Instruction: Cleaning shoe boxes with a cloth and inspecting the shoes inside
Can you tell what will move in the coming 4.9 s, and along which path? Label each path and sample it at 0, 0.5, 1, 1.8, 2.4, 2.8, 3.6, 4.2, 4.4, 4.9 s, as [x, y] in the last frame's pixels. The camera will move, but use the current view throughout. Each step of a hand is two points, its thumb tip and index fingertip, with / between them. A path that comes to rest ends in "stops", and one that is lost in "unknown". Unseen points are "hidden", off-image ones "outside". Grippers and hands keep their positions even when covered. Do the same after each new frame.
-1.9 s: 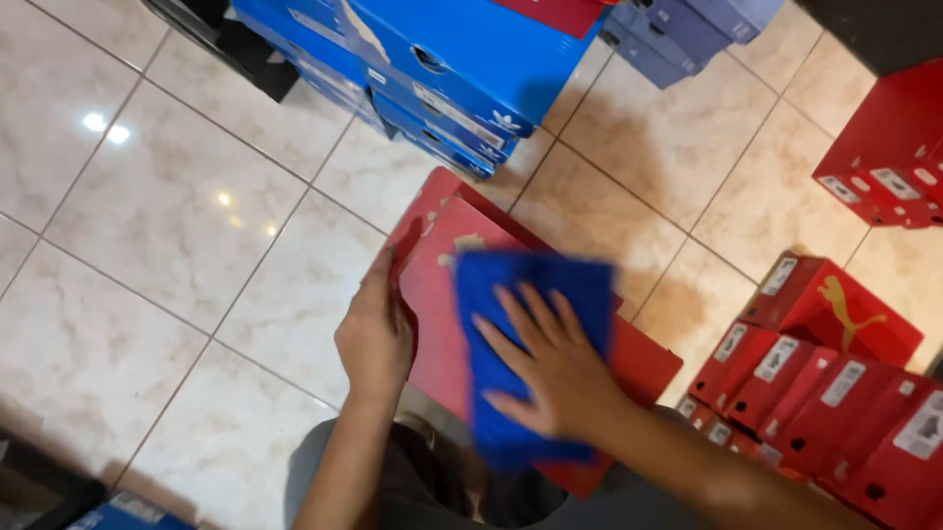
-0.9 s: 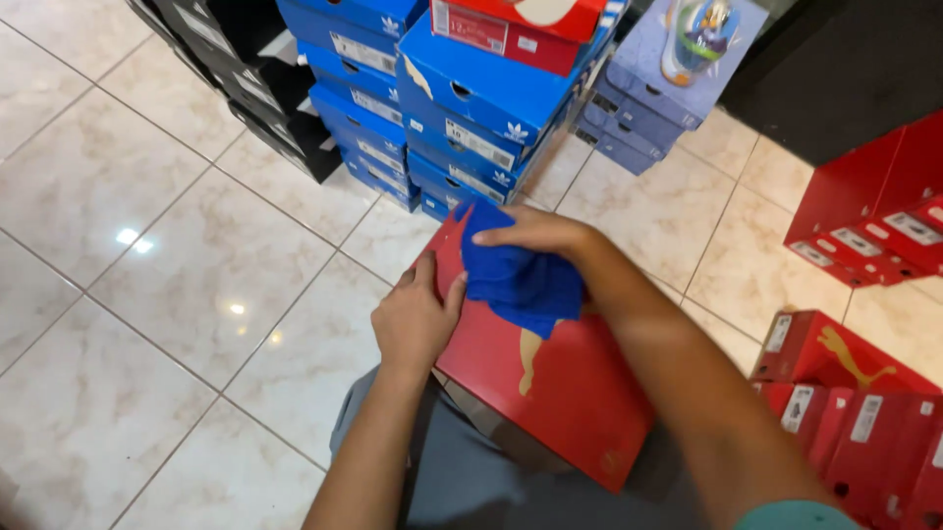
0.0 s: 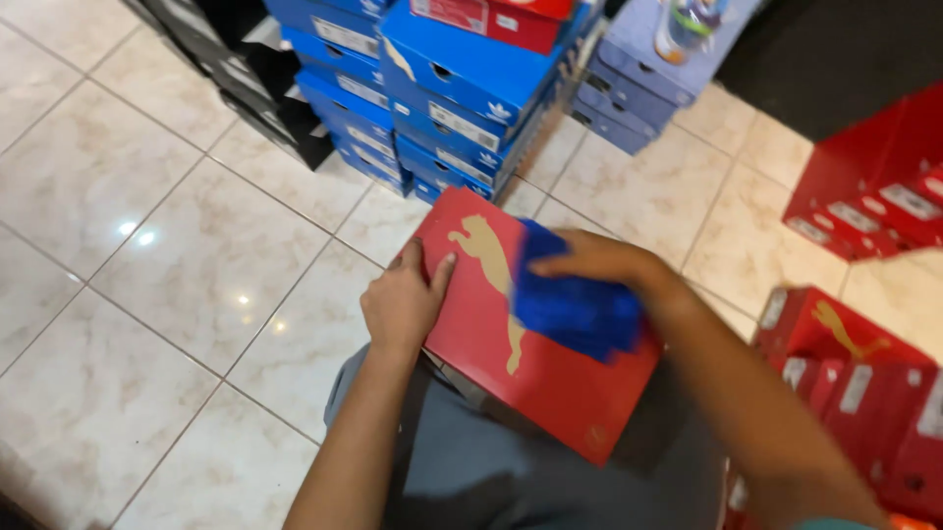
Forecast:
blue cleaning cloth: [572, 299] [529, 315] [557, 310] [536, 380] [583, 401] [597, 375] [466, 382] [393, 377] [446, 406] [373, 361]
red Puma shoe box: [528, 321] [542, 332] [536, 322] [536, 308] [529, 304] [534, 307] [488, 375] [499, 376] [478, 363] [475, 354]
left hand: [448, 263]/[416, 250] [435, 259]/[432, 247] [438, 255]/[434, 245] [445, 245]/[428, 238] [463, 254]/[423, 243] [465, 258]/[426, 244] [453, 365]/[438, 315] [390, 392]/[346, 377] [441, 414]/[403, 401] [372, 373]/[343, 356]
right hand: [531, 283]/[524, 257] [479, 328]/[495, 262] [509, 327]/[515, 261] [487, 403]/[498, 329] [620, 363]/[627, 349] [624, 344]/[641, 335] [497, 306]/[494, 252] [474, 344]/[482, 269] [462, 336]/[478, 266] [455, 328]/[473, 260]

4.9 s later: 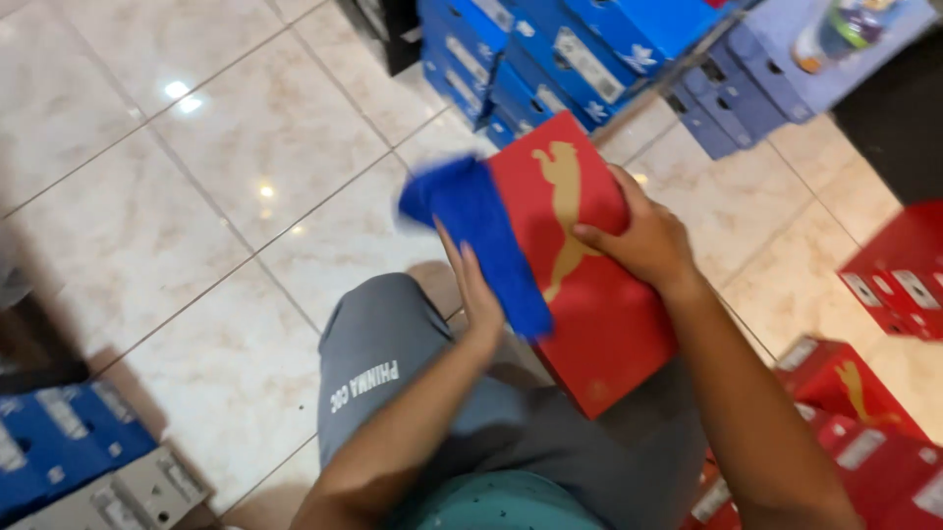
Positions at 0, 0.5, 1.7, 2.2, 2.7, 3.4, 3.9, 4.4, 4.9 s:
blue cleaning cloth: [474, 236] [505, 296] [587, 298] [510, 185] [550, 123] outside outside outside outside
red Puma shoe box: [578, 262] [563, 274] [577, 263] [633, 265] [653, 225] [662, 177] [656, 169] [656, 169] [642, 164]
left hand: [473, 246]/[445, 223] [496, 281]/[468, 268] [607, 333]/[612, 286] [490, 175]/[496, 168] [529, 114]/[544, 106] [788, 9]/outside [803, 75]/[809, 20] [812, 39]/[791, 8] [758, 14]/outside
right hand: [571, 228]/[608, 167] [571, 242]/[602, 182] [635, 203]/[655, 148] [704, 373]/[749, 296] [800, 302]/[818, 275] [765, 263]/[843, 222] [751, 258]/[822, 210] [743, 260]/[805, 213] [729, 263]/[794, 214]

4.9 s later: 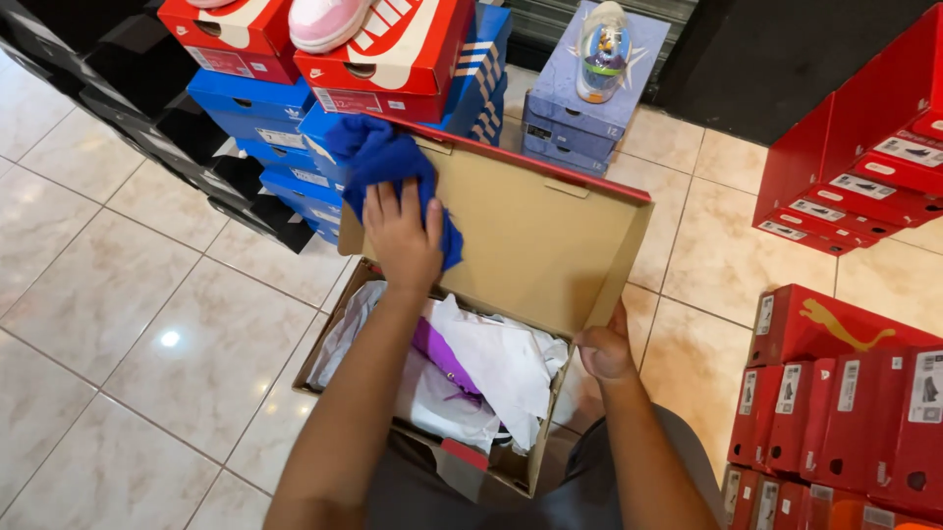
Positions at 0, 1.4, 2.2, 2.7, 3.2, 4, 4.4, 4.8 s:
blue cleaning cloth: [390, 180] [370, 278] [352, 484] [368, 403] [538, 518] [871, 518] outside outside
red Puma shoe box: [471, 309] [495, 325] [485, 424] [495, 355] [769, 444] outside outside outside
left hand: [449, 209]/[428, 192] [341, 301]/[341, 285] [379, 414]/[356, 411] [390, 340]/[375, 332] [564, 420]/[528, 411] [879, 469]/[851, 470] [874, 512]/[851, 519] [902, 496]/[862, 493]
right hand: [581, 344]/[596, 284] [647, 356]/[633, 302] [577, 410]/[585, 383] [611, 388]/[615, 389] [862, 513]/[840, 503] outside outside outside

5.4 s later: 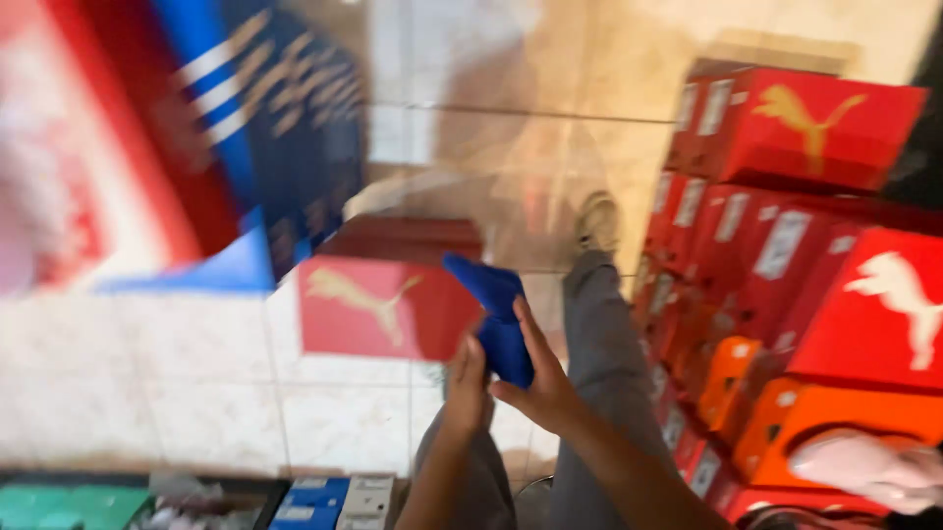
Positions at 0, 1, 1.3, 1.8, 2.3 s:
blue cleaning cloth: [495, 315] [282, 274] [368, 281] [386, 236] [323, 226]
red Puma shoe box: [386, 306] [385, 272] [356, 257] [354, 253] [364, 263]
left hand: [470, 328]/[468, 309] [265, 295]/[260, 286] [251, 285]/[254, 283] [252, 288]/[264, 288] [248, 291]/[262, 293]
right hand: [491, 377]/[521, 301] [289, 309]/[244, 290] [381, 307]/[339, 293] [380, 268]/[346, 229] [306, 241]/[292, 218]

